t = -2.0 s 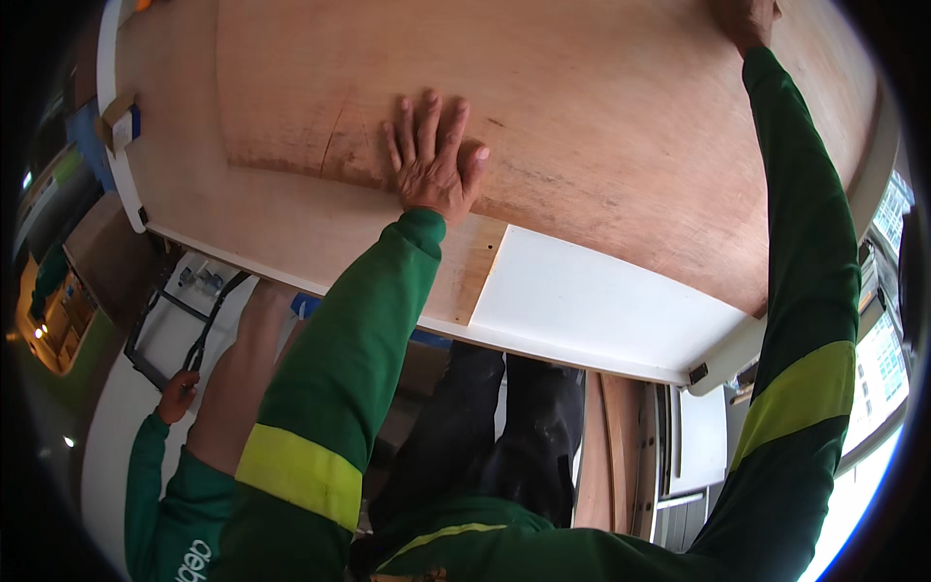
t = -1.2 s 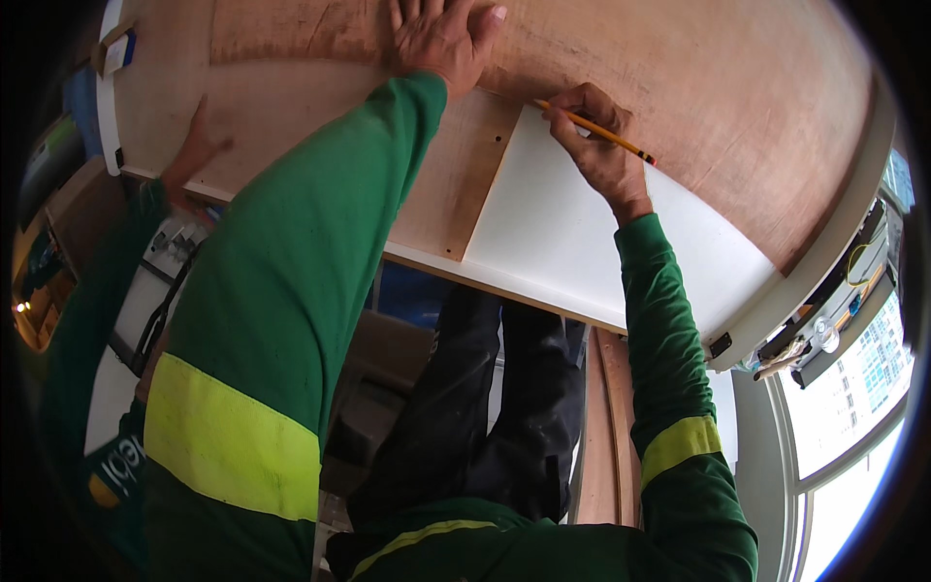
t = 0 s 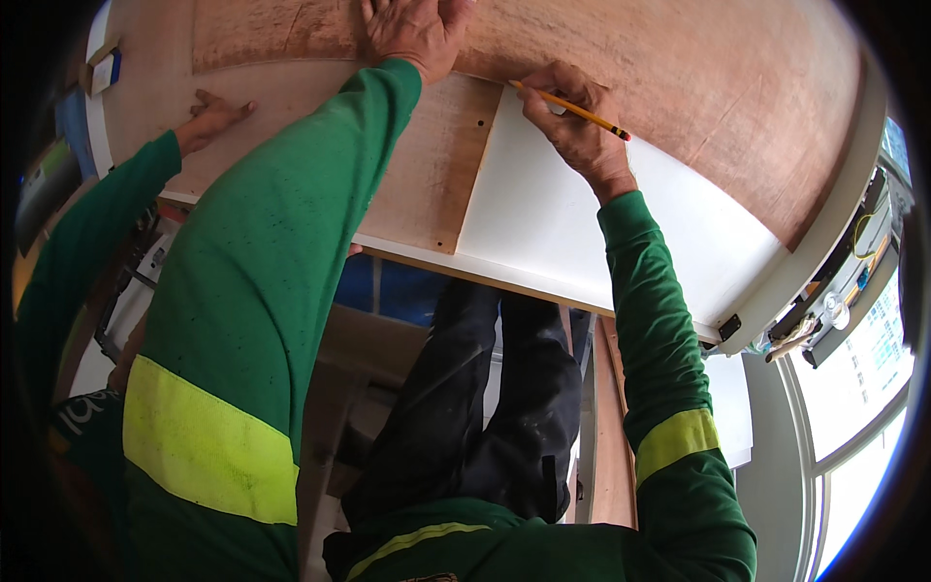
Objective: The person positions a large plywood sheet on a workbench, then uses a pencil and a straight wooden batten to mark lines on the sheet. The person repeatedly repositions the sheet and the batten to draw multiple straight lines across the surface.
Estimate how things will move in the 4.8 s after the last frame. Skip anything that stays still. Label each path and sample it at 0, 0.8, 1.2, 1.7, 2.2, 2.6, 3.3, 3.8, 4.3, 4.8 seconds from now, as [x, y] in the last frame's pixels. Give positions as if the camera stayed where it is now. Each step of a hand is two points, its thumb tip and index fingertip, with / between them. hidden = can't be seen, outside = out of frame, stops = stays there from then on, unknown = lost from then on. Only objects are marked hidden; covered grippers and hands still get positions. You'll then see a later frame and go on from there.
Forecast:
large plywood sheet: [626, 41] [626, 41] [626, 41] [626, 41] [625, 3] [646, 18] outside hidden hidden hidden
yellow pencil: [572, 109] [569, 110] [569, 112] [577, 122] [727, 157] [724, 148] [700, 332] hidden hidden hidden
right hand: [525, 96]/[529, 91] [523, 94]/[527, 91] [523, 94]/[528, 90] [525, 112]/[527, 103] [725, 129]/[735, 122] [716, 119]/[735, 116] [691, 298]/[720, 276] unknown

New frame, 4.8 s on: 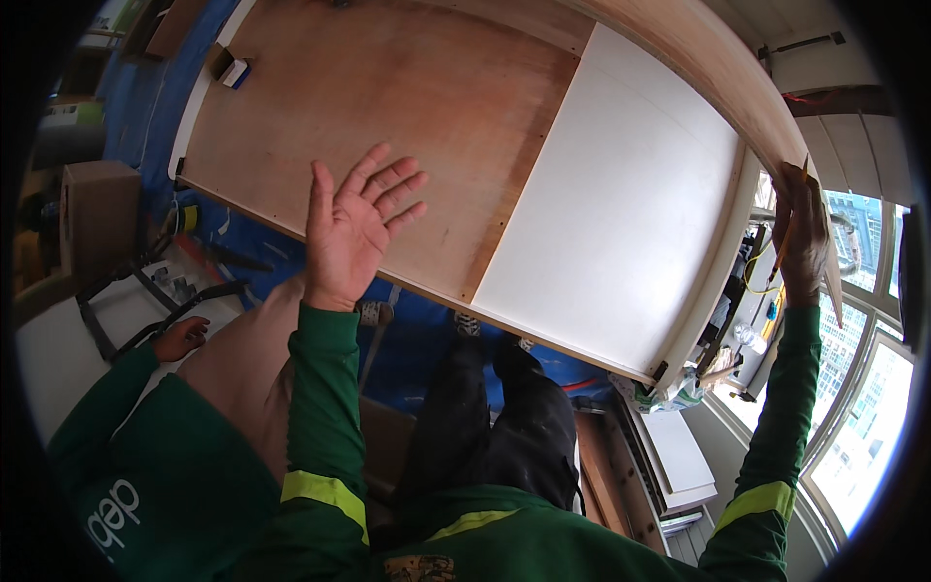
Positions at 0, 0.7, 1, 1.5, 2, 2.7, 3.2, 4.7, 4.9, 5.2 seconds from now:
large plywood sheet: [713, 58] [700, 60] [632, 65] [608, 136] [604, 159] [569, 183] stops
yellow pencil: [790, 233] [768, 243] [704, 243] [603, 244] [608, 250] [567, 230] [551, 218] stops
left hand: [310, 166]/[391, 148] [469, 198]/[527, 193] [612, 186]/[614, 180] [548, 204]/[547, 205] [534, 209]/[529, 220] [487, 185]/[450, 161] [485, 177]/[456, 160] [492, 186]/[458, 161] stops
right hand: [782, 189]/[789, 165] [764, 203]/[770, 175] [695, 229]/[698, 203] [600, 242]/[608, 221] [599, 246]/[616, 228] [552, 214]/[549, 208] [527, 209]/[530, 209] stops

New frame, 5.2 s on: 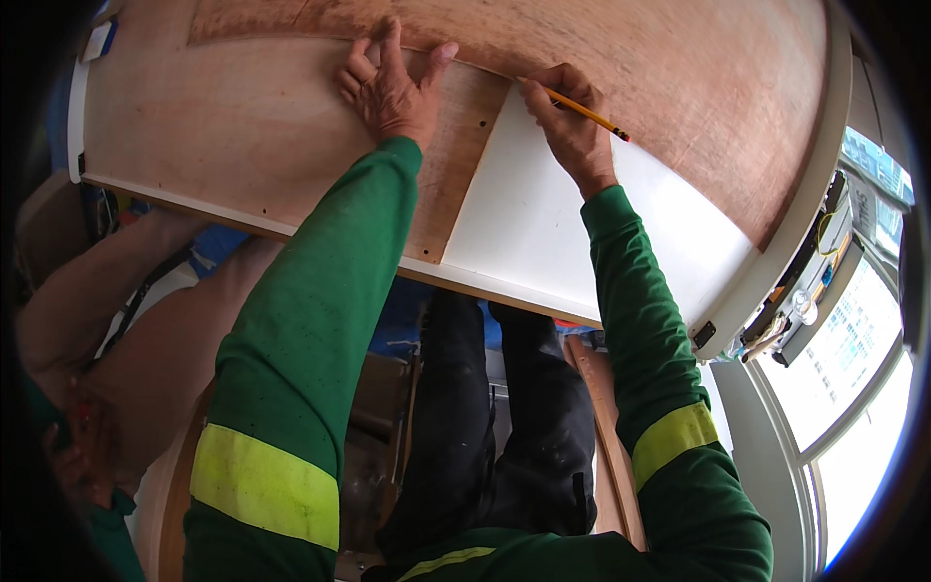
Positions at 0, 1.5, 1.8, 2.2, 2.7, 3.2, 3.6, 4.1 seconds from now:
yellow pencil: [576, 108] [574, 109] [574, 107] [575, 107] [573, 108] [573, 106] [571, 107] [709, 155]
right hand: [528, 88]/[531, 89] [527, 89]/[531, 87] [528, 88]/[533, 86] [529, 87]/[532, 86] [529, 87]/[532, 87] [527, 85]/[531, 87] [525, 84]/[532, 85] [699, 102]/[696, 93]

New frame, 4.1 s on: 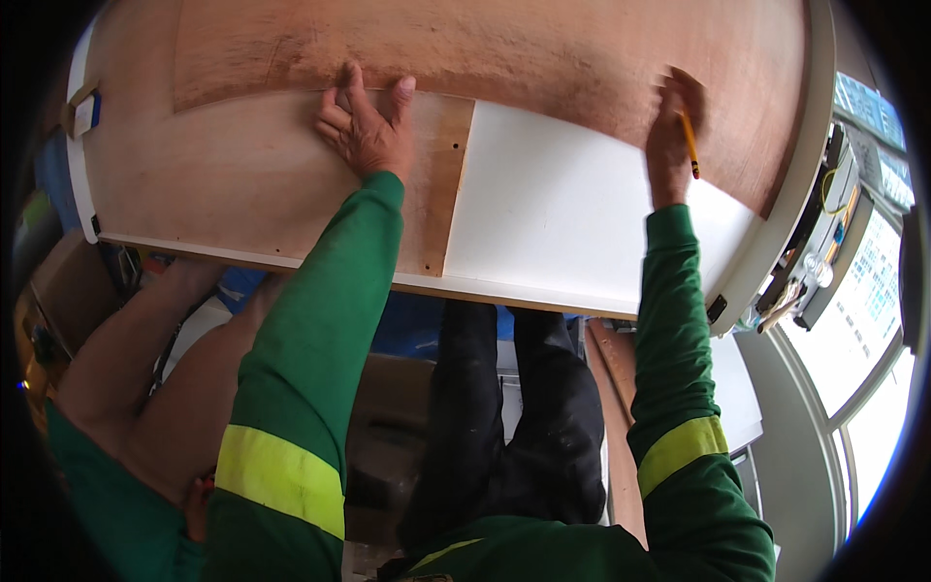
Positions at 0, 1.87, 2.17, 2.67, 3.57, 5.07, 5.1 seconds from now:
large plywood sheet: [524, 29] [546, 7] outside outside outside outside outside
yellow pencil: [688, 137] [693, 123] [683, 117] [609, 412] [634, 418] [620, 449] [618, 460]
left hand: [417, 83]/[353, 66] [419, 90]/[355, 72] [419, 89]/[354, 78] [541, 81]/[540, 97] [396, 92]/[411, 94] [401, 248]/[396, 246] [407, 235]/[401, 233]
right hand: [670, 84]/[667, 74] [693, 98]/[710, 98] [689, 96]/[703, 100] [611, 392]/[610, 381] [645, 399]/[632, 387] [617, 454]/[606, 443] [620, 459]/[613, 446]

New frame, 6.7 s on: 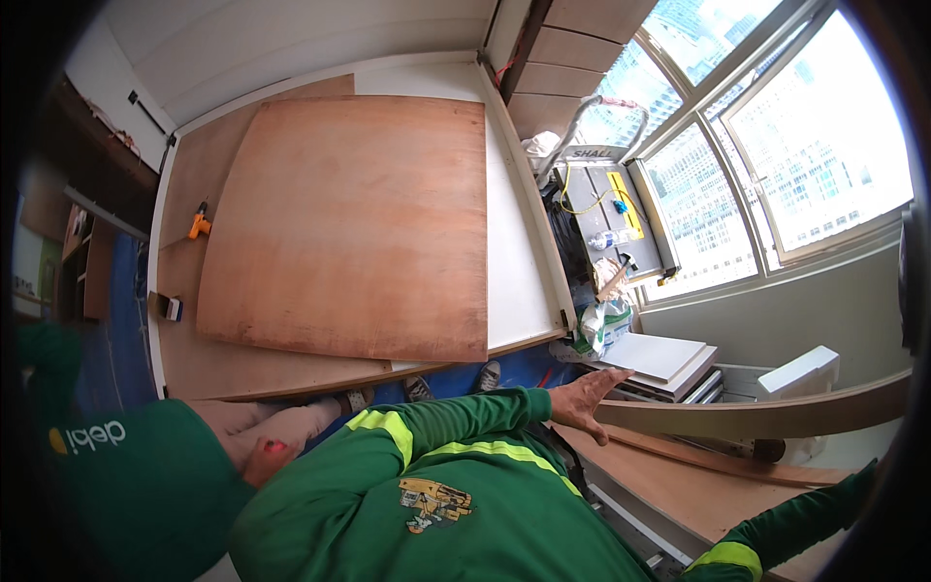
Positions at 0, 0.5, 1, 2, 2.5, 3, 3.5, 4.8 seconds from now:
yellow pencil: hidden hidden hidden [566, 363] [533, 345] [497, 325] [460, 304] [301, 276]
long thin wooden batten: hidden [716, 311] [642, 228] [360, 266] [304, 260] [330, 273] [307, 305] [249, 309]
left hand: [600, 438]/[628, 368] [564, 387]/[565, 363] [441, 395]/[434, 397] [350, 385]/[359, 401] [301, 388]/[306, 408] [349, 395]/[321, 383] [337, 408]/[317, 404] [238, 343]/[269, 350]

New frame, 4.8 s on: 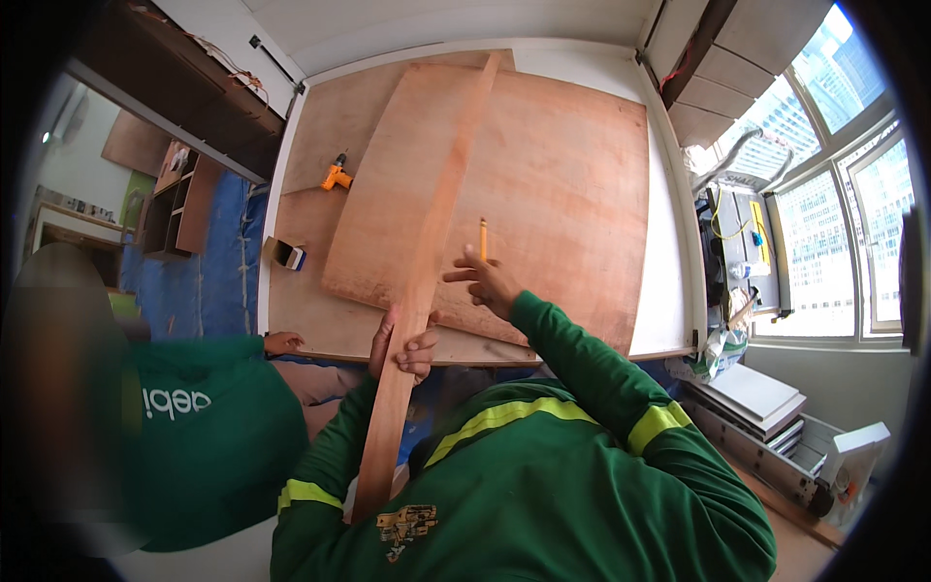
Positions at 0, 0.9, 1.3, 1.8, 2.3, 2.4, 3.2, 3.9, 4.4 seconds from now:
yellow pencil: [483, 243] [523, 187] [542, 171] [533, 168] [542, 147] [542, 151] [854, 253] [724, 380] [732, 378]
long thin wooden batten: [423, 269] [473, 338] [524, 348] [498, 354] [473, 353] [447, 353] [848, 337] [618, 423] [612, 451]
left hand: [398, 305]/[440, 320] [470, 479]/[442, 442] [487, 480]/[481, 485] [478, 481]/[429, 465] [434, 432]/[364, 408] [410, 423]/[338, 395] [787, 334]/[830, 312] [614, 363]/[599, 274] [624, 351]/[619, 260]
right hand: [467, 249]/[458, 270] [497, 191]/[466, 204] [531, 169]/[487, 182] [505, 175]/[475, 170] [519, 152]/[491, 149] [523, 152]/[490, 151] [787, 223]/[765, 172] [700, 376]/[663, 304] [710, 373]/[678, 307]

